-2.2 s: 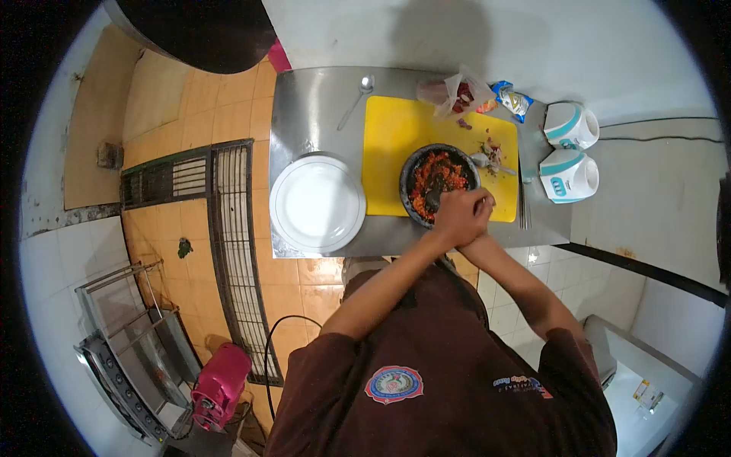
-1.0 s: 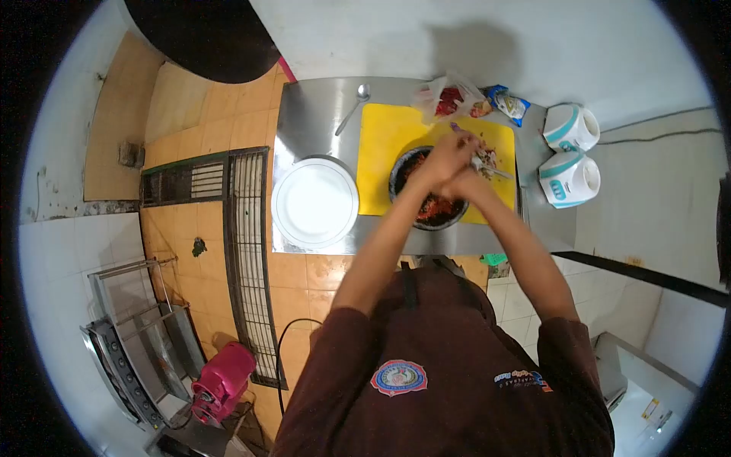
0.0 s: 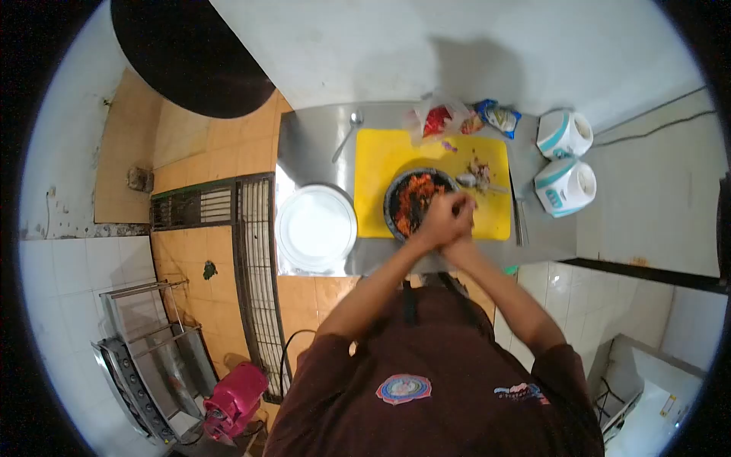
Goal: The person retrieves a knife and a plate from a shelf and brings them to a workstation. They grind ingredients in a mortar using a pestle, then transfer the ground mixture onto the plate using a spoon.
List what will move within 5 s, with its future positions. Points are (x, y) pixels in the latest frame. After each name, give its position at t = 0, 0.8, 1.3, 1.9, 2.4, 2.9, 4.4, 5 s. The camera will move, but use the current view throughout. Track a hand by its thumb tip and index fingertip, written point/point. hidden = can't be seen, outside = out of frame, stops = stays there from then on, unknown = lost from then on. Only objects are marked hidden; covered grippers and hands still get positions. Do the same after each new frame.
dark stone pestle: (419, 214) (416, 211) (414, 209) hidden hidden (415, 203) (430, 192) (425, 203)
left hand: (471, 202)/(471, 204) (485, 184)/(484, 185) (468, 178)/(469, 181) (476, 191)/(476, 195) (470, 156)/(470, 157) (456, 180)/(456, 180) (485, 166)/(485, 169) (487, 186)/(488, 186)

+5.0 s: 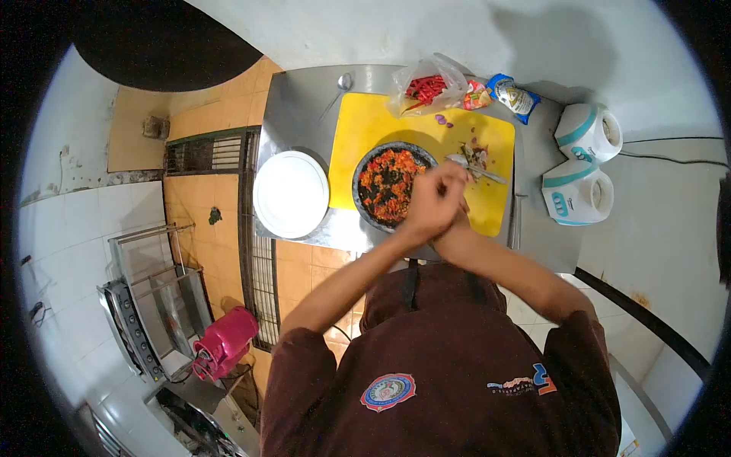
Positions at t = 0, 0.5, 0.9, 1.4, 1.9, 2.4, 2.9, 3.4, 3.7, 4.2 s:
dark stone pestle: (398, 184) (391, 193) (405, 189) (409, 200) (412, 212) (424, 215) (434, 212) (430, 192) (426, 211) (408, 195)
left hand: (461, 180)/(463, 180) (446, 169)/(445, 170) (458, 178)/(460, 181) (411, 149)/(416, 146) (245, 218)/(255, 217) (312, 197)/(322, 197) (342, 207)/(334, 193) (344, 235)/(340, 227) (413, 230)/(413, 224) (410, 203)/(420, 205)
right hand: (422, 228)/(420, 203) (405, 211)/(406, 186) (410, 217)/(415, 194) (399, 188)/(415, 177) (406, 222)/(433, 219) (419, 227)/(439, 216) (433, 228)/(449, 206) (433, 201)/(436, 206) (430, 221)/(429, 196) (479, 193)/(483, 178)

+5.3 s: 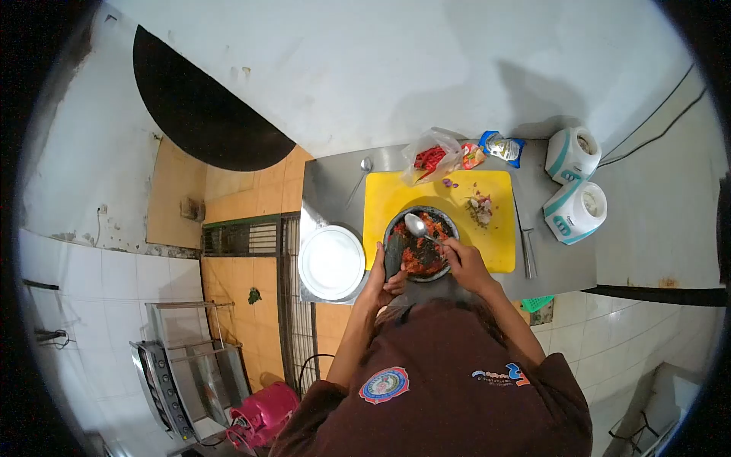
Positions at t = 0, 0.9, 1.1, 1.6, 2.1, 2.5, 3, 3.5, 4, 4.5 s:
dark stone pestle: (393, 255) (407, 249) (403, 248) (402, 247) (404, 248) (403, 251) (405, 251) (407, 252) (409, 252) (405, 245)
metal spoon: (426, 234) (440, 237) (448, 232) (437, 240) (440, 233) (449, 230) (445, 236) stops
left hand: (376, 241)/(403, 266) (392, 242)/(391, 265) (389, 241)/(394, 263) (384, 235)/(409, 247) (391, 237)/(411, 249) (392, 237)/(412, 253) (393, 238)/(411, 261) (394, 239)/(411, 263) (398, 243)/(401, 266) (393, 241)/(395, 253)
right hand: (446, 248)/(444, 249) (458, 253)/(455, 258) (460, 252)/(458, 260) (454, 254)/(453, 259) (456, 250)/(454, 250) (460, 249)/(459, 247) (458, 254)/(458, 253) (458, 252)/(458, 255) (457, 251)/(458, 257) (461, 251)/(462, 261)

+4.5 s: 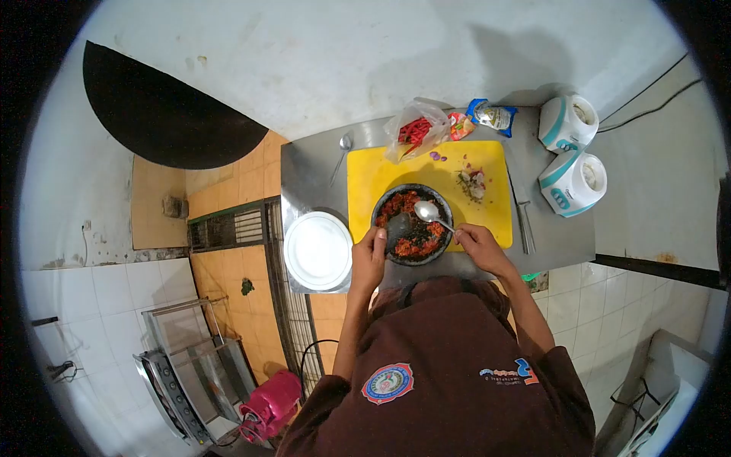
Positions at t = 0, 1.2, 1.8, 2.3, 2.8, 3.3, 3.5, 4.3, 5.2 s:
dark stone pestle: (395, 231) (395, 243) (402, 242) (397, 242) (392, 237) (370, 232) (368, 235) (356, 250) (348, 219)
metal spoon: (437, 219) (419, 232) (430, 220) (425, 221) (421, 223) (439, 229) (435, 229) (431, 234) (402, 237)
left hand: (381, 228)/(385, 239) (385, 230)/(402, 251) (390, 229)/(407, 249) (383, 229)/(396, 256) (380, 229)/(382, 259) (354, 224)/(371, 246) (353, 226)/(370, 248) (339, 243)/(358, 265) (335, 216)/(348, 232)
right hand: (457, 233)/(458, 242) (445, 243)/(444, 241) (451, 235)/(452, 233) (448, 234)/(449, 235) (449, 233)/(448, 231) (460, 240)/(463, 239) (458, 239)/(462, 238) (441, 242)/(446, 237) (418, 247)/(427, 245)

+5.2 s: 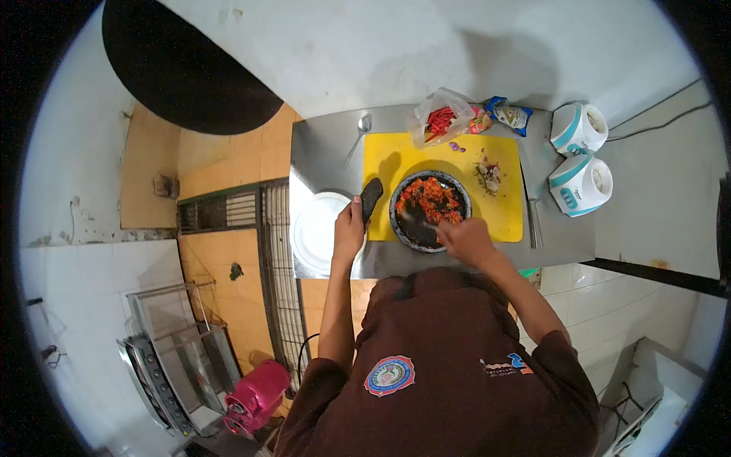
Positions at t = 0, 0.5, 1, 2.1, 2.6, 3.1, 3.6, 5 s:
dark stone pestle: (369, 200) (361, 188) (364, 200) (361, 205) (371, 191) (368, 195) (382, 176) (378, 206)
metal spoon: (423, 223) (430, 204) (418, 213) (446, 192) (452, 187) (441, 199) (448, 201) (440, 194)
left hand: (357, 196)/(367, 214) (357, 185)/(366, 197) (357, 199)/(368, 208) (354, 206)/(365, 218) (368, 193)/(374, 199) (352, 194)/(377, 202) (384, 185)/(371, 172) (381, 217)/(367, 206)
right hand: (439, 233)/(447, 232) (440, 218)/(449, 223) (433, 224)/(440, 229) (463, 197)/(468, 193) (464, 197)/(469, 193) (464, 210)/(467, 206) (458, 213)/(463, 211) (453, 206)/(457, 205)

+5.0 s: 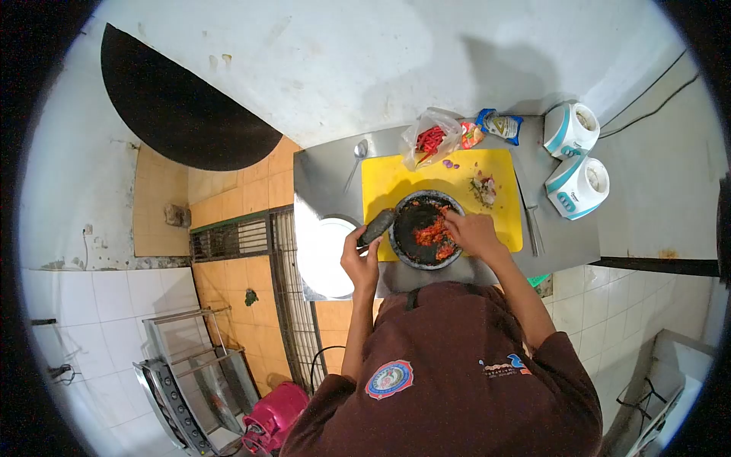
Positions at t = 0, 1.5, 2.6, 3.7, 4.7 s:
dark stone pestle: (376, 228) (381, 235) (376, 237) (403, 219) (403, 216)
metal spoon: (435, 213) (445, 195) (444, 197) (455, 211) (452, 224)
left hand: (379, 239)/(365, 229) (382, 246)/(368, 235) (377, 246)/(364, 235) (398, 233)/(393, 218) (397, 229)/(393, 214)
right hand: (448, 223)/(452, 222) (469, 201)/(459, 192) (458, 197)/(454, 196) (475, 230)/(469, 213) (473, 243)/(469, 231)

